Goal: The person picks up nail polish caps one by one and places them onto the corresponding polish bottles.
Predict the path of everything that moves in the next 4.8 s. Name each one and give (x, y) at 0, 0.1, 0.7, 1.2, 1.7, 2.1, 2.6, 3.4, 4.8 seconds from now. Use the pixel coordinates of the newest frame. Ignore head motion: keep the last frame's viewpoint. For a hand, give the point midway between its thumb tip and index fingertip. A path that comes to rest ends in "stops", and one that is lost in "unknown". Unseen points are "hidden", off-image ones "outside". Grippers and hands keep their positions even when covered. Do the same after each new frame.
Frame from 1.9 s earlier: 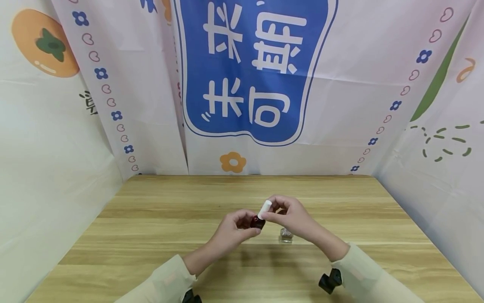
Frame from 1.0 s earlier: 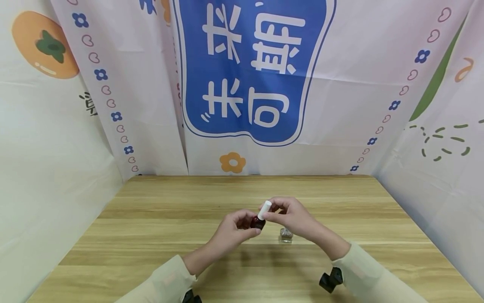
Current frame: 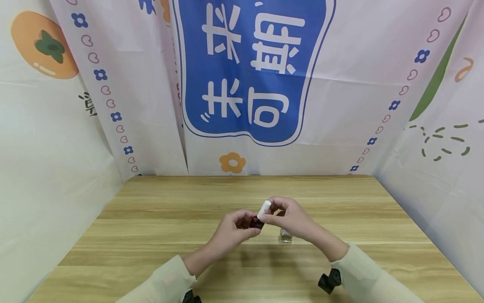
dark red nail polish bottle: (257, 222) (257, 222) (256, 224) (257, 223) (258, 223) (259, 220) (259, 213) (260, 199) (259, 205)
white nail polish cap with brush: (264, 209) (264, 210) (263, 211) (264, 210) (265, 209) (265, 205) (265, 200) (265, 187) (263, 195)
left hand: (254, 224) (253, 225) (253, 226) (253, 225) (255, 225) (255, 222) (255, 214) (255, 201) (253, 207)
right hand: (255, 215) (254, 214) (253, 216) (254, 216) (256, 215) (257, 210) (256, 204) (257, 191) (255, 198)

